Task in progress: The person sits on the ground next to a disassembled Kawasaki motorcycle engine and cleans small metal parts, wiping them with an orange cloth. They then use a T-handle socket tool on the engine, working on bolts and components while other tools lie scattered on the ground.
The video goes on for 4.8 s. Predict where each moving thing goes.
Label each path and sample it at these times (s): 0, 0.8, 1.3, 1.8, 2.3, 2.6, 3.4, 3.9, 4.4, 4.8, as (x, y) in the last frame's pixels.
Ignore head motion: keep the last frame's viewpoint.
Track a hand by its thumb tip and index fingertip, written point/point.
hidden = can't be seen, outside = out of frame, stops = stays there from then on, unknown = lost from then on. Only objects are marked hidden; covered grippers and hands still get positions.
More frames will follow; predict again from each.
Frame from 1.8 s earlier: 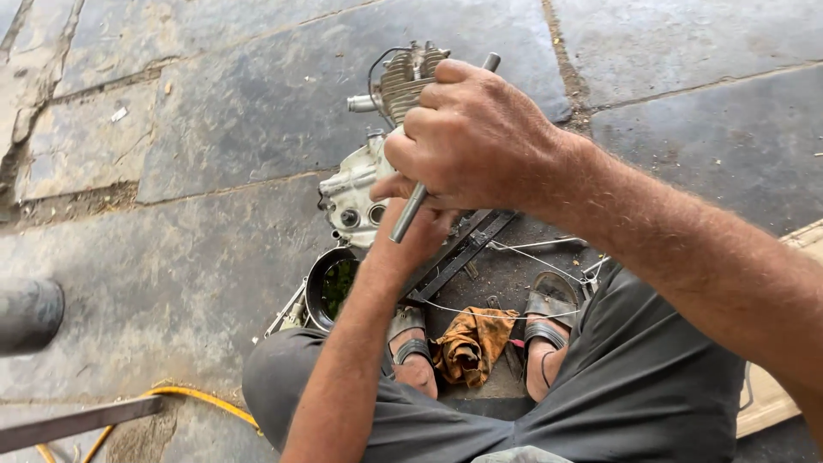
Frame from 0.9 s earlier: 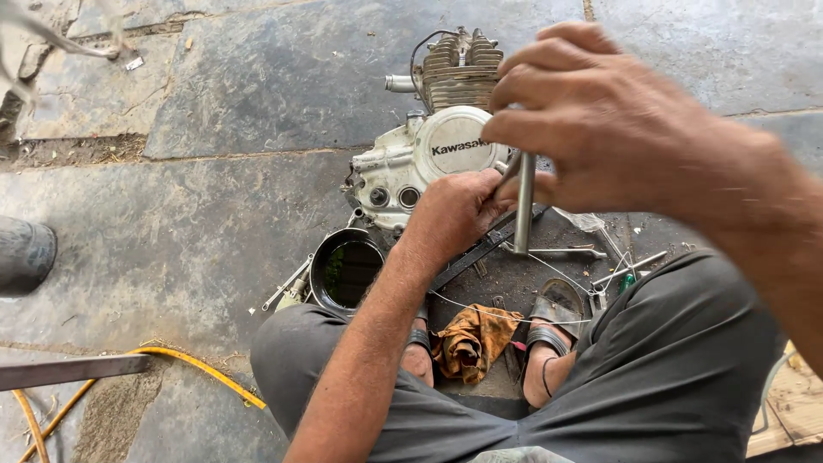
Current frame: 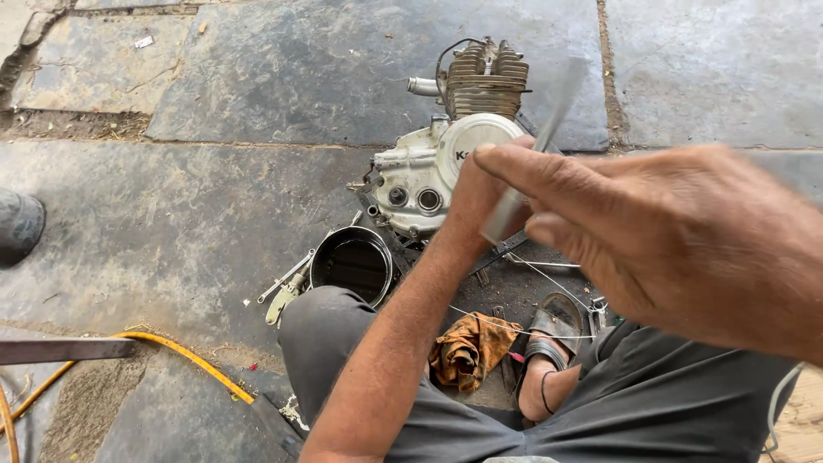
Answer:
metal T-handle socket wrench: (530, 161) (554, 146) (527, 147) (554, 132) (561, 140) (556, 135) (536, 149) (562, 140) (547, 152) (560, 148)
left hand: (550, 174)/(538, 170) (567, 173)/(559, 155) (569, 172)/(543, 169) (569, 166)/(547, 168) (570, 171)/(549, 167) (563, 168)/(551, 161) (563, 174)/(550, 168) (570, 173)/(553, 175) (566, 171)/(542, 180) (575, 176)/(553, 181)
right hand: (539, 220)/(496, 135) (562, 178)/(531, 112) (578, 162)/(515, 101) (591, 139)/(572, 99) (558, 120)/(604, 108) (593, 139)/(617, 103) (561, 164)/(540, 105) (589, 151)/(599, 107) (595, 151)/(522, 131) (602, 122)/(529, 89)

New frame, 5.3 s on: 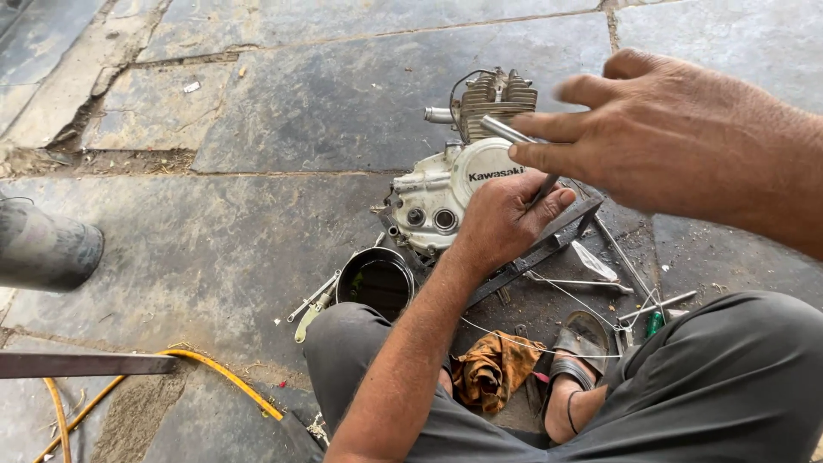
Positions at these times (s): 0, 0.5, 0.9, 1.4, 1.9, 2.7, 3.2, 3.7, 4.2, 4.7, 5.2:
metal T-handle socket wrench: (549, 180) (546, 175) (537, 169) (551, 174) (542, 160) (538, 165) (553, 183) (566, 173) (537, 173) (580, 172) (548, 169)
right hand: (600, 170)/(531, 134) (604, 166)/(538, 144) (567, 177)/(567, 130) (586, 164)/(593, 132) (606, 167)/(567, 137) (598, 176)/(619, 151) (561, 153)/(543, 97) (578, 150)/(542, 106) (604, 168)/(526, 134) (610, 156)/(542, 132) (592, 180)/(602, 142)

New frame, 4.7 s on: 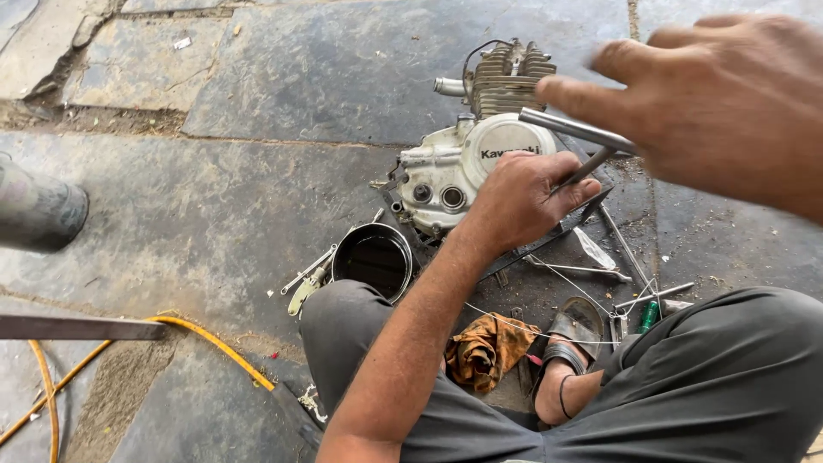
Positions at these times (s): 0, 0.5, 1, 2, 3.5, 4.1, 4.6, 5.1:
metal T-handle socket wrench: (601, 152) (566, 147) (598, 156) (606, 151) (586, 173) (572, 171) (591, 160) (588, 159)
left hand: (599, 189)/(575, 188) (587, 181)/(564, 185) (597, 195)/(576, 190) (599, 193)/(573, 193) (595, 197)/(583, 193) (592, 191)/(570, 132) (572, 241)/(524, 122) (534, 252)/(515, 124)
right hand: (636, 135)/(565, 106) (614, 160)/(625, 121) (641, 153)/(571, 108) (651, 131)/(645, 77) (564, 206)/(545, 129) (568, 119)/(607, 148) (566, 130)/(599, 123) (566, 128)/(597, 111)

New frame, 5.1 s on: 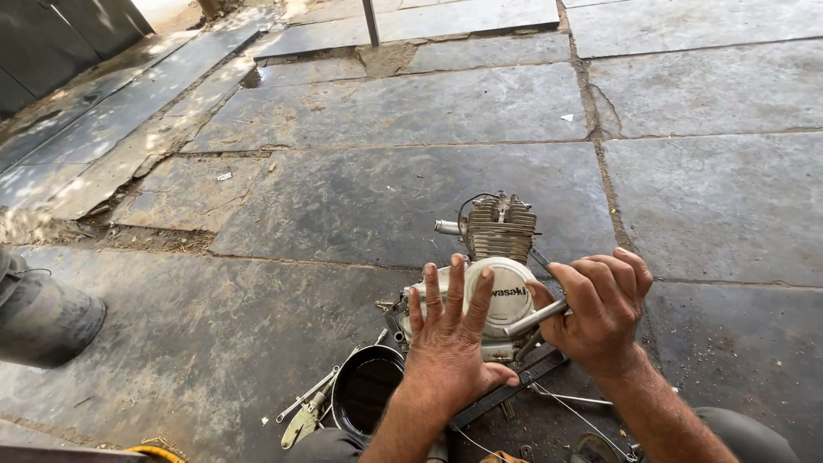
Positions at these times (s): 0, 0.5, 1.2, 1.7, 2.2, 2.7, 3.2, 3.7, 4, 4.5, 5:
metal T-handle socket wrench: (550, 313) (543, 321) (541, 321) (541, 325) (538, 321) (543, 318) (529, 314) (525, 312) (528, 300) (552, 280) (515, 324)
left hand: (515, 391)/(487, 274) (478, 321)/(416, 253) (453, 280)/(336, 237) (450, 280)/(330, 240) (493, 314)/(435, 253) (483, 427)/(356, 319) (477, 312)/(497, 300) (550, 327)/(553, 329) (550, 329)/(550, 341) (569, 330)/(565, 312) (504, 353)/(503, 343)
right hand: (528, 283)/(552, 272) (531, 289)/(559, 277) (535, 290)/(560, 272) (531, 290)/(558, 275) (527, 291)/(553, 277) (529, 287)/(554, 274) (524, 317)/(540, 267) (515, 324)/(528, 287) (517, 308)/(557, 307) (546, 281)/(581, 289) (492, 308)/(515, 303)

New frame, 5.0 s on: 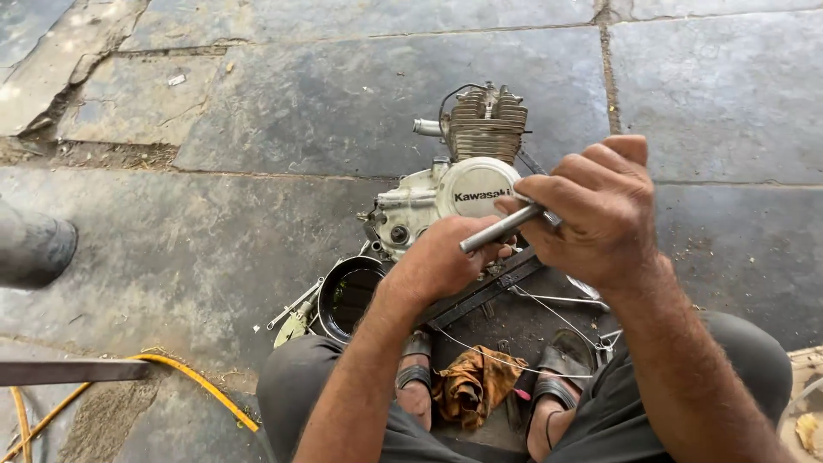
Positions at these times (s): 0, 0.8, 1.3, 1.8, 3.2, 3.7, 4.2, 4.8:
metal T-handle socket wrench: (521, 219) (518, 213) (548, 200) (545, 203) (564, 226) (570, 223) (532, 242) (546, 225)
left hand: (506, 250)/(505, 241) (534, 248)/(528, 236) (535, 249)/(534, 234) (537, 251)/(537, 234) (547, 262)/(544, 250) (547, 264)/(546, 251) (537, 263)/(534, 248) (547, 252)/(545, 241)
right hand: (497, 200)/(522, 193) (511, 213)/(524, 193) (537, 204)/(561, 191) (533, 204)/(557, 188) (559, 237)/(572, 203) (567, 231)/(581, 200) (525, 217)/(560, 236) (523, 183)/(571, 231)

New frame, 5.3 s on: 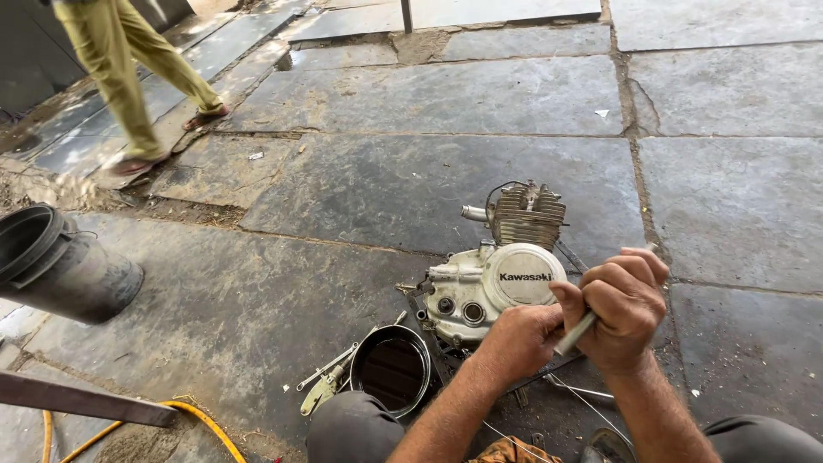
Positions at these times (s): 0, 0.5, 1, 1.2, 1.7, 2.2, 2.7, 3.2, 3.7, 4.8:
metal T-handle socket wrench: (579, 329) (564, 301) (560, 290) (550, 288) (556, 294) (549, 300) (560, 306) (548, 302) (559, 310) (514, 310)
left hand: (570, 332)/(568, 326) (573, 331)/(569, 319) (169, 281)/(192, 220) (178, 284)/(202, 227) (237, 269)/(253, 224) (479, 328)/(474, 314) (484, 355)/(473, 333) (422, 262)/(418, 259) (494, 349)/(489, 323) (496, 335)/(495, 323)
right hand: (548, 288)/(582, 311) (554, 258)/(590, 301) (552, 265)/(575, 267) (546, 266)/(565, 261) (558, 275)/(575, 243) (561, 254)/(535, 253) (575, 269)/(549, 283) (559, 260)/(538, 253) (560, 259)/(551, 252) (511, 273)/(489, 267)

